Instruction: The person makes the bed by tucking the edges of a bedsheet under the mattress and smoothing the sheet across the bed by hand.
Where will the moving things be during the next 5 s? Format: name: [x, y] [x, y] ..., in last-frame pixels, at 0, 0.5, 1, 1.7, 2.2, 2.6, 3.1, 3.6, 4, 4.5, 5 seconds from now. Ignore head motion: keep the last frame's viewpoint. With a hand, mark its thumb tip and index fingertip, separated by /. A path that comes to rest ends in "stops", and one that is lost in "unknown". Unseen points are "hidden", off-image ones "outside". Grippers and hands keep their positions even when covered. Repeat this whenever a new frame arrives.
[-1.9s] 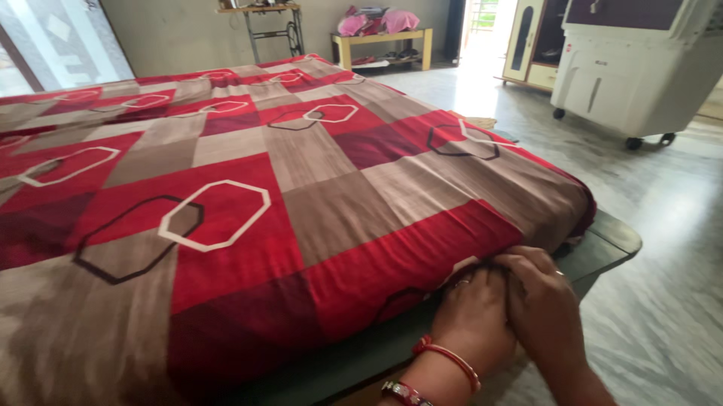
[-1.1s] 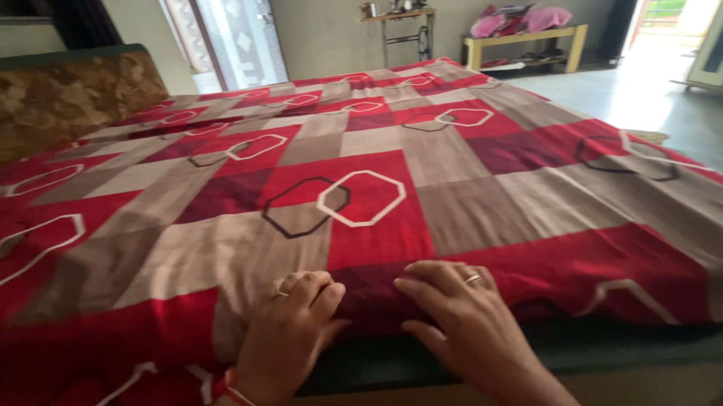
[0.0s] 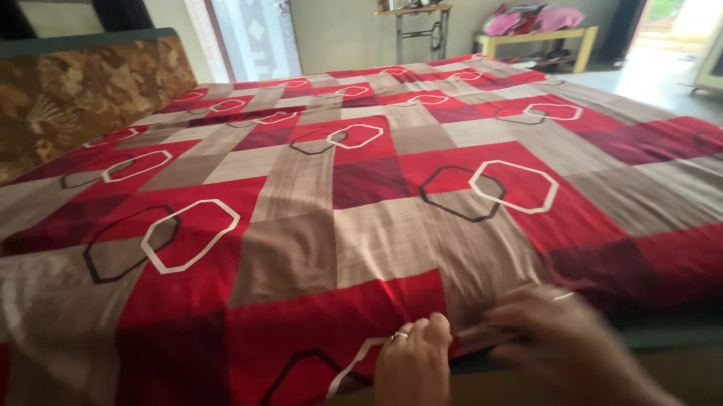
red and beige checkered bedsheet: [361, 203] [328, 201] [324, 210] [374, 205] [392, 199] [404, 196] [405, 193] [400, 196] [394, 197] [396, 194] [404, 198]
left hand: [445, 337]/[439, 327] [376, 347]/[380, 330] [372, 353]/[370, 353] [414, 386]/[371, 360] [458, 328]/[451, 334] [427, 297]/[449, 308] [430, 300]/[447, 298] [433, 365]/[419, 326] [449, 367]/[406, 314] [433, 352]/[426, 323] [462, 356]/[440, 303]
right hand: [505, 346]/[497, 315] [449, 342]/[452, 338] [454, 356]/[455, 348] [530, 378]/[526, 342] [526, 363]/[530, 350] [528, 341]/[522, 318] [496, 348]/[501, 311] [475, 346]/[492, 310] [504, 350]/[508, 321] [447, 348]/[460, 306] [556, 344]/[567, 316]

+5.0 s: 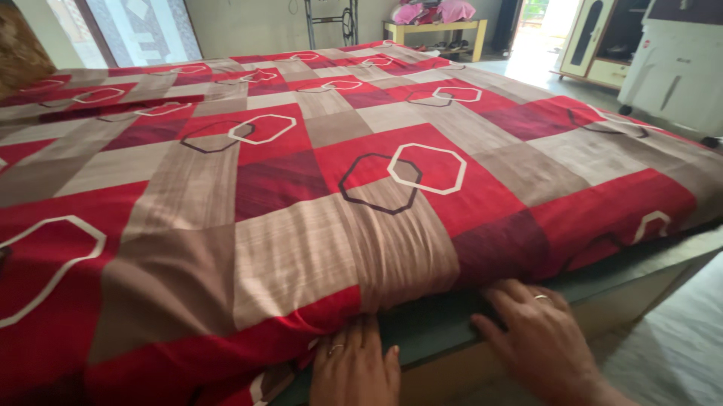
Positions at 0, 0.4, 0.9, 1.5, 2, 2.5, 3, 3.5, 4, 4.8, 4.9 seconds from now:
red and beige checkered bedsheet: [316, 192] [314, 193] [286, 211] [232, 204] [209, 179] [155, 198] [78, 232] outside outside outside outside
left hand: [395, 353]/[367, 301] [397, 356]/[368, 303] [403, 356]/[371, 310] [265, 254]/[234, 216] [254, 250]/[232, 214] [226, 249]/[200, 212] [151, 277]/[134, 237] outside outside outside outside
right hand: [480, 322]/[487, 291] [468, 308]/[484, 287] [418, 228]/[423, 210] [306, 239]/[304, 215] [288, 268]/[266, 216] [289, 259]/[269, 207] [220, 284]/[222, 223] outside outside outside outside

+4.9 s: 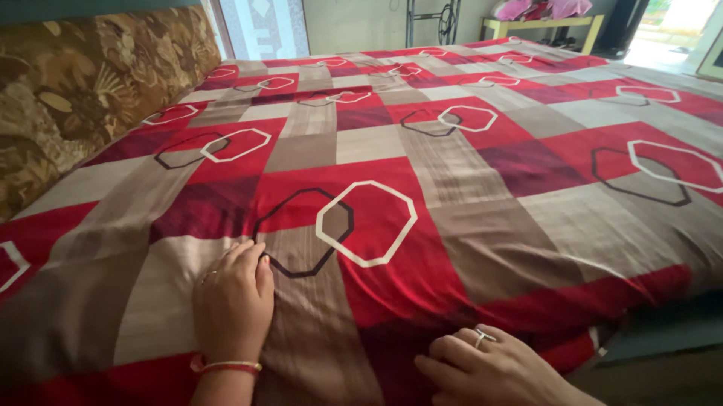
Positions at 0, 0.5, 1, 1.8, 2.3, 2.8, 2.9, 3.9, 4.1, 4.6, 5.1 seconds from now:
red and beige checkered bedsheet: [367, 209] [374, 209] [356, 219] [350, 222] [365, 211] [366, 208] [364, 209] [358, 223] [365, 222] [381, 207] [389, 205]
left hand: [265, 260]/[259, 246] [429, 302]/[410, 331] [388, 343]/[371, 352] [388, 303]/[400, 266] [410, 330]/[404, 307] [418, 359]/[398, 357] [425, 367]/[400, 354] [439, 372]/[424, 345] [439, 353]/[424, 340] [437, 376]/[422, 369] [508, 378]/[478, 318]
right hand: [436, 397]/[418, 356] outside/[422, 405] [444, 371]/[438, 354] outside/[441, 336] [415, 396]/[423, 343] [424, 379]/[421, 346] [429, 383]/[422, 346] [432, 360]/[435, 335] [463, 381]/[444, 321] [476, 370]/[488, 328] [514, 377]/[499, 325]

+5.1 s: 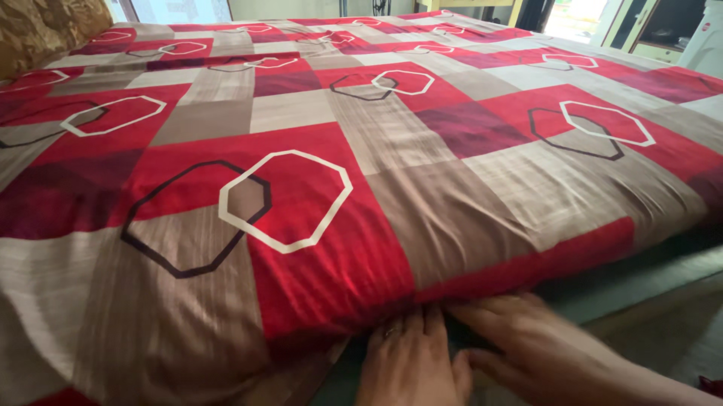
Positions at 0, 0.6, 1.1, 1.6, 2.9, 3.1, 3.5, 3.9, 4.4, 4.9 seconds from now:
red and beige checkered bedsheet: [316, 175] [324, 170] [325, 165] [324, 170] [274, 193] [236, 207] [185, 215] [194, 197] [186, 165] [150, 165]
left hand: [463, 361]/[427, 298] [473, 365]/[432, 306] [497, 356]/[465, 287] [486, 355]/[479, 277] [400, 321]/[387, 325] [195, 286]/[185, 270] [103, 325]/[46, 286] outside outside outside
right hand: [470, 360]/[451, 303] [506, 348]/[511, 289] [526, 343]/[522, 286] [522, 319]/[515, 274] [415, 326]/[400, 292] [304, 355]/[270, 264] outside/[139, 304] outside/[116, 327] [168, 349]/[136, 268] outside

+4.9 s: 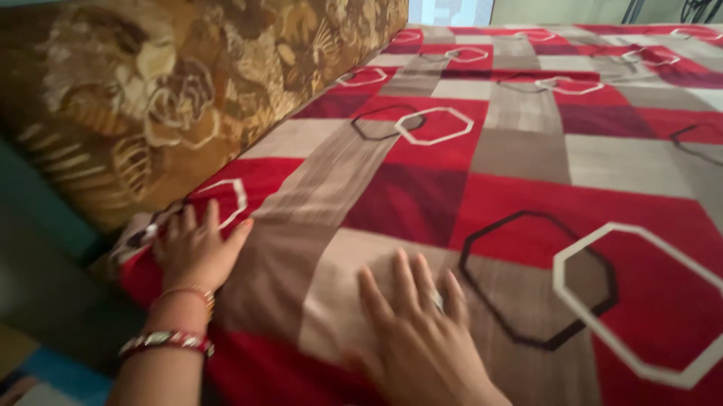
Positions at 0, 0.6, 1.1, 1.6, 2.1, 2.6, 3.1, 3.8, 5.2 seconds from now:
red and beige checkered bedsheet: [480, 197] [435, 232] [405, 276] [407, 281] [409, 279] [392, 285] [397, 290] [405, 281] [398, 277]
left hand: [248, 224]/[209, 200] [221, 228]/[203, 206] [181, 293]/[136, 275] [186, 287]/[121, 292] [184, 290]/[218, 286] [166, 297]/[222, 285] [149, 291]/[200, 268] [189, 289]/[211, 266] [149, 279]/[175, 266]
right hand: [351, 352]/[366, 268] [224, 292]/[252, 229] [212, 387]/[192, 325] outside/[260, 401] [259, 373]/[252, 387] [245, 395]/[255, 396] outside/[245, 399] outside/[252, 390] outside/[218, 361]

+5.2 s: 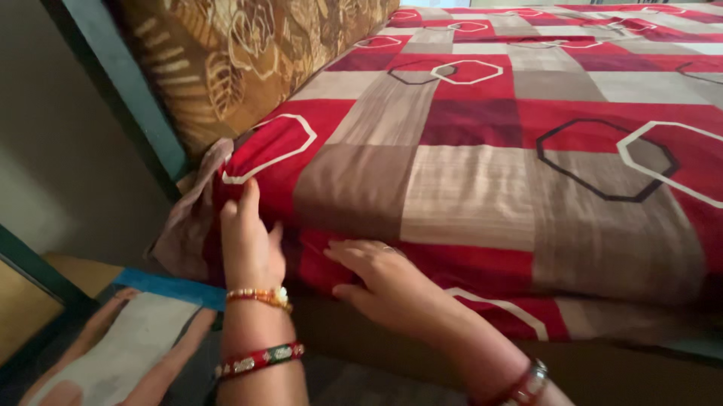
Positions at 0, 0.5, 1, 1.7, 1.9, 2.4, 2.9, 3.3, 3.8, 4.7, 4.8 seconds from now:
red and beige checkered bedsheet: [491, 158] [452, 168] [458, 158] [456, 151] [457, 154] [447, 157] [445, 159] [449, 153] [459, 151] [495, 148] [493, 148]
left hand: [246, 183]/[252, 186] [205, 204]/[226, 194] [228, 194]/[236, 177] [242, 223]/[232, 223] [254, 216]/[258, 215] [304, 217]/[269, 216] [298, 218]/[270, 219] [278, 224]/[268, 238] [291, 215]/[269, 206] [407, 209]/[392, 219] [403, 200]/[394, 212]
right hand: [337, 292]/[327, 247] [334, 290]/[328, 262] [316, 240]/[334, 217] [322, 236]/[336, 231] [319, 237]/[334, 225] [320, 242]/[335, 240] [314, 273]/[325, 216] [300, 240]/[327, 228] [327, 305]/[331, 240] [512, 250]/[517, 237] [519, 255]/[521, 228]

